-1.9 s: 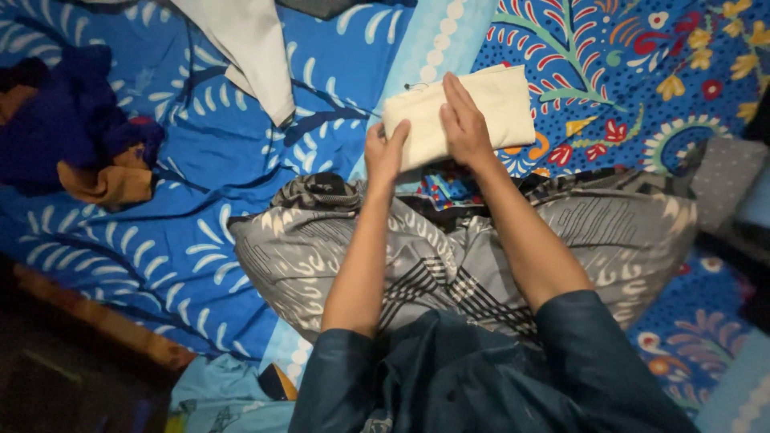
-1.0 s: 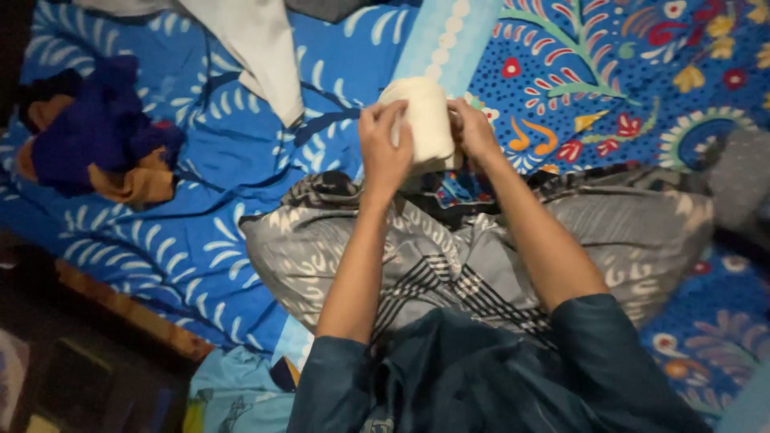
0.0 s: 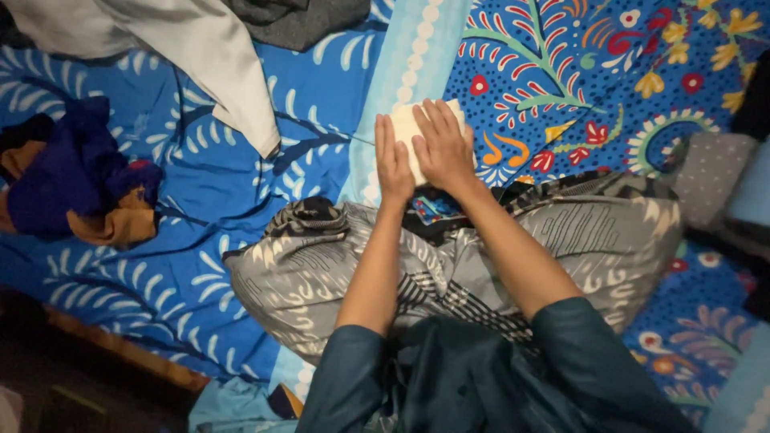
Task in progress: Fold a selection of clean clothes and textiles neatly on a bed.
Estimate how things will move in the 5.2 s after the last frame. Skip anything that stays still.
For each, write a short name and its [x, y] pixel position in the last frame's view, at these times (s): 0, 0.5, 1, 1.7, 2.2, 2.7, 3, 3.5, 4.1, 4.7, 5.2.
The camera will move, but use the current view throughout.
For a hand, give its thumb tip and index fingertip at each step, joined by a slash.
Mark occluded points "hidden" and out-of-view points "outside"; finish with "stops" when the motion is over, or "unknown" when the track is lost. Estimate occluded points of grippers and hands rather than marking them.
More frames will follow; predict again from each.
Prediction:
cream folded cloth: [423, 140] [415, 153] [431, 172] [542, 142] outside outside outside outside [735, 106] stops
left hand: [398, 143]/[385, 117] [409, 166]/[375, 164] [429, 174]/[399, 158] [522, 141]/[506, 118] outside/[744, 37] outside outside outside [606, 43]/outside [291, 133]/[260, 103] [204, 186]/[162, 170]
right hand: [415, 140]/[417, 108] [418, 139]/[436, 122] [442, 163]/[465, 152] [551, 138]/[589, 80] outside outside outside [765, 109]/outside [759, 62]/outside [421, 65]/[417, 17] [241, 147]/[214, 115]

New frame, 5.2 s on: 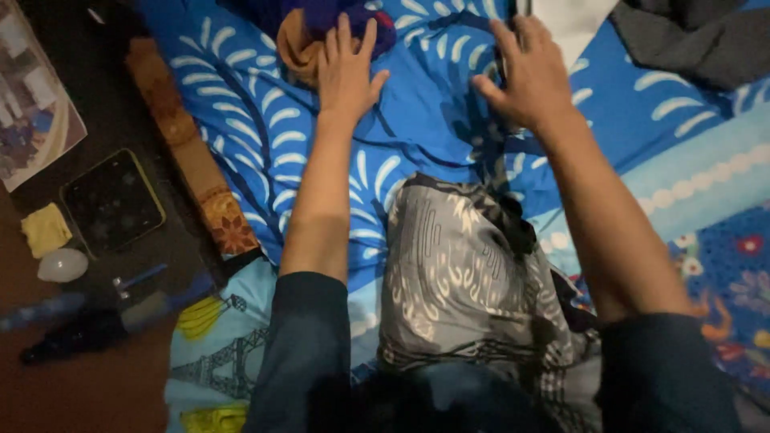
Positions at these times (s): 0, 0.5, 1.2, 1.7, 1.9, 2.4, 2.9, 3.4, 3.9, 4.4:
purple shorts with orange pockets: [310, 30] [324, 45] [448, 62] [538, 188] [583, 218] [701, 301] [690, 296] [692, 300] [622, 275] [605, 253]
left hand: [386, 72]/[372, 18] [380, 53]/[370, 31] [548, 152]/[558, 128] [661, 274]/[675, 249] [711, 319]/[722, 293] outside [630, 309]/[665, 276] [653, 269]/[648, 246] [594, 224]/[585, 208] [569, 265]/[576, 252]
right hand: [479, 81]/[500, 25] [431, 90]/[433, 38] [564, 160]/[571, 121] [673, 278]/[687, 259] [728, 323]/[740, 303] outside [708, 390]/[741, 365] outside outside [649, 337]/[673, 308]

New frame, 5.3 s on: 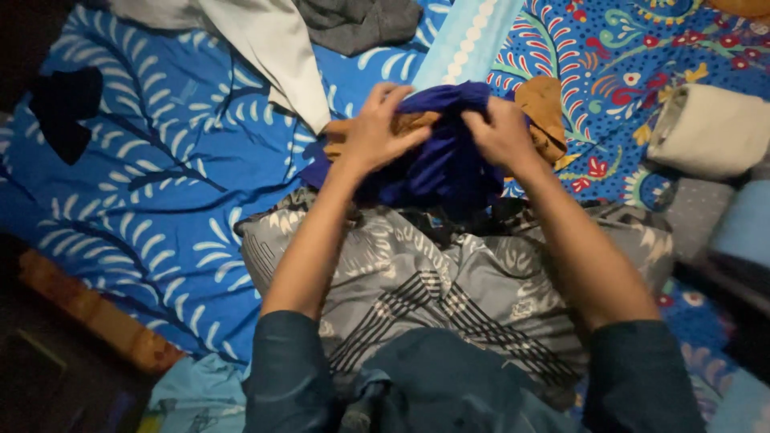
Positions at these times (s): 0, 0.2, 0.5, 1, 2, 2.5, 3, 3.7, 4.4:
purple shorts with orange pockets: [436, 147] [448, 144] [455, 133] [424, 145] [447, 103] [442, 86] [444, 115] stops
left hand: [425, 136]/[411, 88] [379, 170]/[370, 121] [366, 151]/[371, 124] [333, 129]/[341, 101] [333, 50]/[334, 23] [371, 70]/[365, 47] [421, 229]/[408, 199] [352, 141]/[349, 132] [403, 184]/[403, 170]
right hand: [466, 113]/[462, 103] [507, 96]/[511, 95] [518, 119]/[552, 70] [522, 148]/[518, 128] [534, 53]/[536, 20] [542, 45]/[552, 19] [552, 146]/[557, 101] [567, 168]/[562, 140] [563, 181]/[548, 155]

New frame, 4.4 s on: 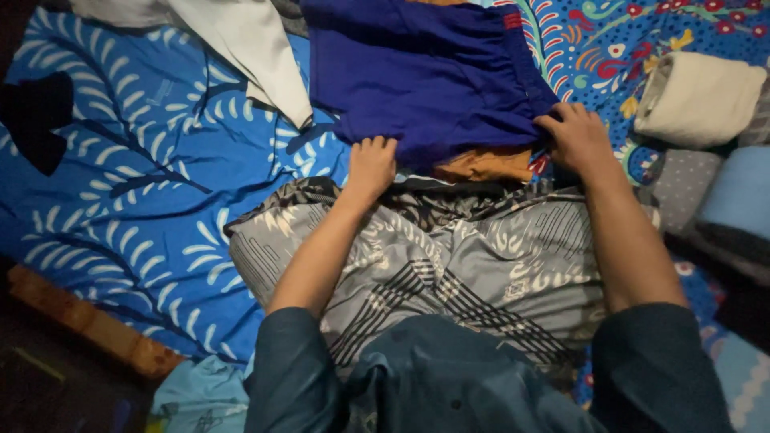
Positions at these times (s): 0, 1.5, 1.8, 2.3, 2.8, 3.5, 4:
purple shorts with orange pockets: [431, 87] [416, 109] [419, 106] [415, 86] [430, 93] [453, 80] [450, 73]
left hand: [391, 161]/[390, 147] [337, 114]/[296, 81] [327, 82]/[317, 81] [315, 40]/[285, 12] [339, 107]/[321, 80] [368, 134]/[354, 131] [359, 141]/[362, 119]
right hand: [553, 149]/[537, 122] [518, 71]/[538, 59] [517, 79]/[536, 60] [519, 67]/[537, 59] [529, 72]/[553, 52] [413, 156]/[411, 146] [396, 158]/[392, 150]

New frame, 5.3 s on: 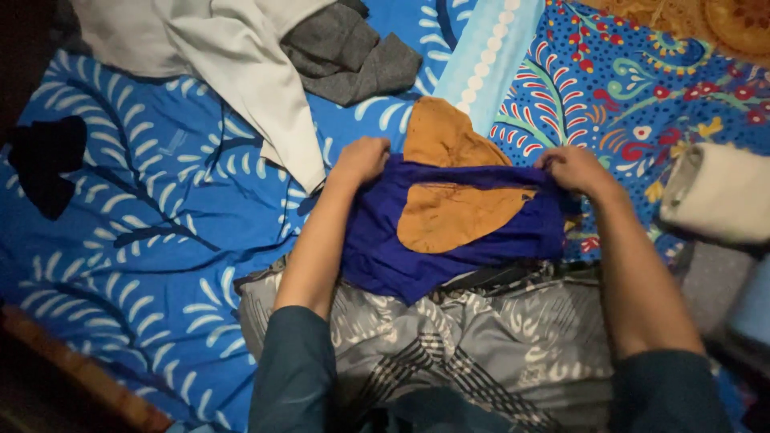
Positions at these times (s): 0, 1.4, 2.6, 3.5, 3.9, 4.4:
left hand: [384, 157]/[384, 151] [375, 173]/[371, 157] [379, 255]/[380, 224] [366, 285]/[380, 265] [366, 261]/[367, 255] [404, 309]/[396, 265]
right hand: [554, 162]/[541, 160] [545, 184]/[551, 180] [509, 238]/[516, 222] [519, 280]/[517, 253] [536, 280]/[517, 242] [534, 283]/[521, 245]

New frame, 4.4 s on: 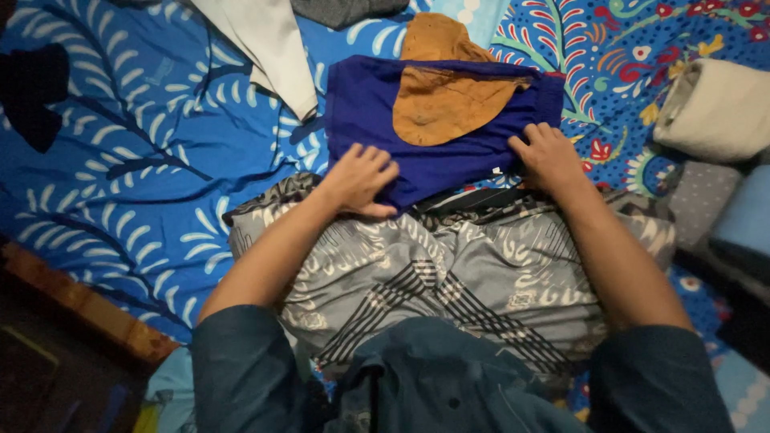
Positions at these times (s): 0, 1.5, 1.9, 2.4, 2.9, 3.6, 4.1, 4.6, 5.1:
left hand: [394, 210]/[385, 167] [372, 105]/[375, 95] [395, 131]/[395, 96] [388, 149]/[391, 104] [425, 142]/[418, 90] [421, 45]/[435, 6] [429, 119]/[439, 104] [442, 168]/[457, 126] [407, 157]/[406, 108]
right hand: [525, 186]/[512, 145] [549, 100]/[543, 80] [529, 103]/[532, 81] [524, 113]/[540, 75] [525, 111]/[565, 75] [520, 113]/[559, 82] [521, 112]/[559, 82] [501, 108]/[513, 71] [458, 142]/[462, 96]

